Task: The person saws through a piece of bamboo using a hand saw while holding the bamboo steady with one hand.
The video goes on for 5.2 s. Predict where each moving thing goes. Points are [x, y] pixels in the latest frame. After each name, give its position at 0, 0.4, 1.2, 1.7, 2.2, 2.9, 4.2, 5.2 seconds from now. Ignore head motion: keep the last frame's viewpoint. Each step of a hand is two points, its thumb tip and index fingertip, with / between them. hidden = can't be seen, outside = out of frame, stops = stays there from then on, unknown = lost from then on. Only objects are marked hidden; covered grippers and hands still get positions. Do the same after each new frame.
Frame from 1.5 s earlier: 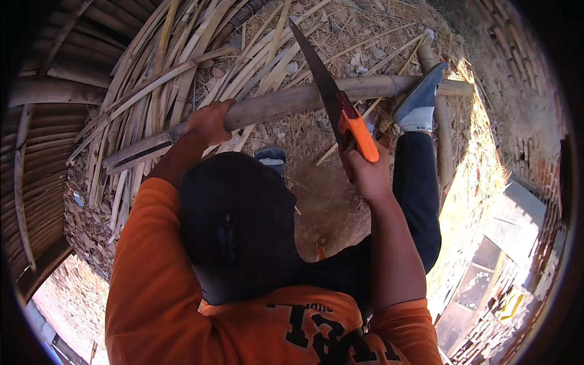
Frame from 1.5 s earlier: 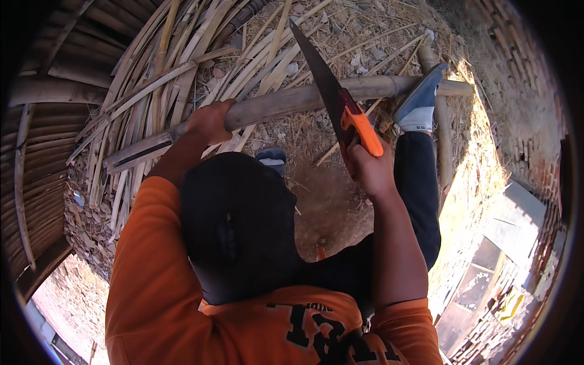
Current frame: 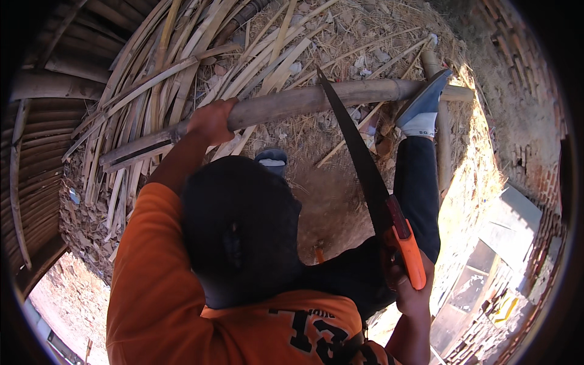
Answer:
hand saw with orange handle: [376, 192] [350, 146] [346, 138] [354, 164] [355, 166] [342, 128] [343, 128] [361, 154]
right hand: [394, 259]/[389, 241] [373, 209]/[369, 201] [355, 197]/[354, 188] [363, 224]/[360, 210] [367, 225]/[363, 211] [351, 189]/[351, 183] [356, 187]/[356, 182] [383, 216]/[380, 209]

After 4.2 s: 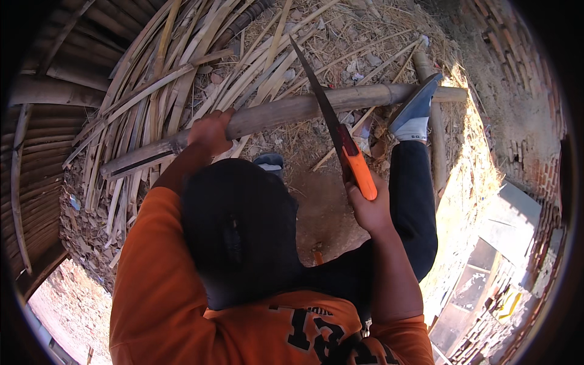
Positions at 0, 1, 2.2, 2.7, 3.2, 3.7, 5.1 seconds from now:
hand saw with orange handle: [336, 131] [353, 156] [349, 146] [334, 147] [349, 152] [365, 165] [333, 146]
thick weathered bamboo pole: [281, 110] [280, 108] [282, 107] [274, 121] [277, 121] [284, 116] [277, 117]
left hand: [227, 143]/[232, 110] [225, 141]/[229, 110] [226, 138]/[232, 107] [228, 156]/[227, 123] [222, 151]/[228, 114] stops
right hand: [349, 189]/[349, 184] [377, 216]/[373, 210] [364, 201]/[363, 197] [349, 195]/[352, 187] [382, 180]/[380, 171] [382, 232]/[384, 217] [342, 203]/[342, 190]

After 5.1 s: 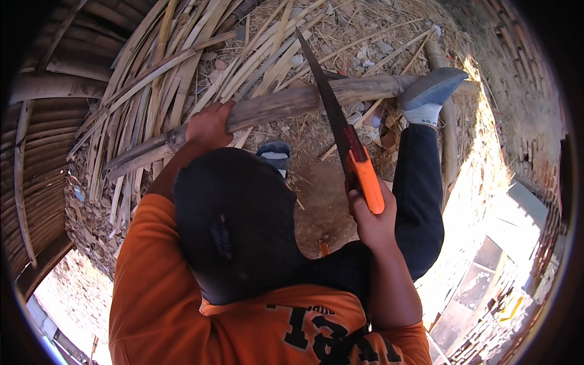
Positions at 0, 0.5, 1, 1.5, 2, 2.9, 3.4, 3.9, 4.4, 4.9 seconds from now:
hand saw with orange handle: [342, 133] [341, 123] [336, 102] [340, 111] [337, 105] [339, 133] [342, 137] [341, 135] [343, 150] [344, 162]
thick weathered bamboo pole: [285, 103] [285, 102] [287, 102] [284, 102] [286, 101] [286, 101] [294, 100] [294, 100] [292, 103] [297, 100]
right hand: [351, 194]/[352, 180] [352, 183]/[351, 171] [348, 159]/[346, 154] [360, 166]/[356, 161] [351, 159]/[348, 152] [347, 192]/[346, 183] [348, 202]/[347, 190] [346, 200]/[346, 193] [351, 215]/[351, 206] [346, 224]/[347, 211]

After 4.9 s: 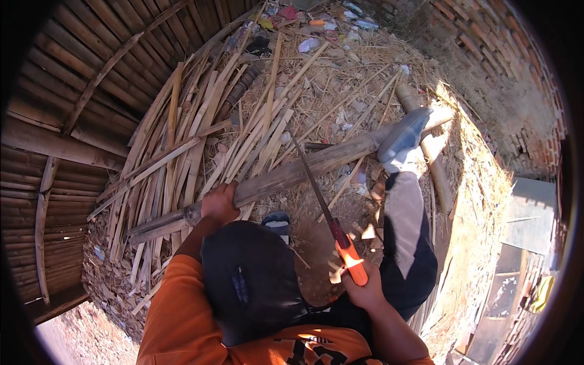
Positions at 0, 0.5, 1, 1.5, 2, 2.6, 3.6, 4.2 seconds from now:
hand saw with orange handle: [330, 221] [336, 222] [329, 211] [332, 220] [338, 229] [337, 225] [353, 241] [337, 217]
right hand: [340, 271]/[340, 260] [350, 271]/[348, 265] [344, 259]/[342, 254] [343, 272]/[343, 260] [353, 277]/[349, 262] [352, 277]/[350, 266] [378, 298]/[371, 284] [356, 274]/[354, 264]

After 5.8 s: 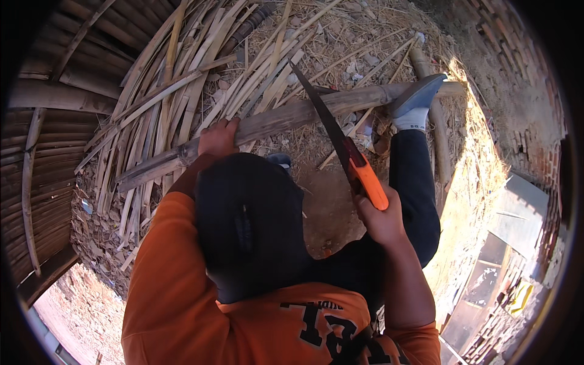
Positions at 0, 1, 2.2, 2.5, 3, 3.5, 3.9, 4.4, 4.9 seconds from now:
hand saw with orange handle: [341, 146] [393, 195] [367, 179] [363, 180] [363, 183] [361, 181] [344, 151] [337, 136] [346, 151]
right hand: [359, 211]/[359, 207] [401, 282]/[406, 274] [384, 247]/[390, 241] [385, 250]/[389, 242] [381, 253]/[385, 238] [381, 246]/[381, 231] [357, 205]/[359, 195] [349, 189]/[347, 178] [365, 208]/[360, 193]

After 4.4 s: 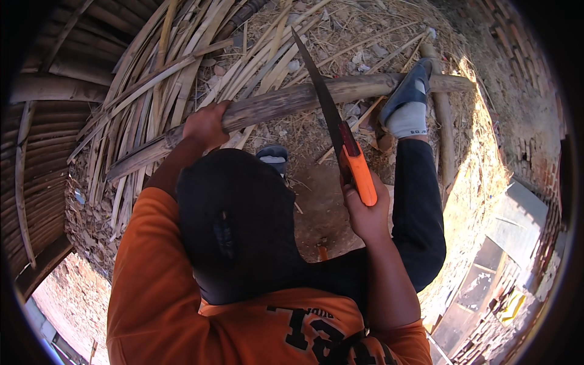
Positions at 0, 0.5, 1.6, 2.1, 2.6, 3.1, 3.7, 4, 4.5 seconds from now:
hand saw with orange handle: [338, 131] [346, 149] [338, 114] [331, 100] [336, 116] [340, 125] [339, 129] [347, 185] [360, 180]
right hand: [347, 191]/[346, 178] [364, 212]/[360, 196] [356, 171]/[351, 164] [344, 158]/[342, 151] [352, 178]/[349, 170] [356, 190]/[353, 182] [355, 196]/[353, 188] [356, 251]/[355, 230] [377, 243]/[373, 223]

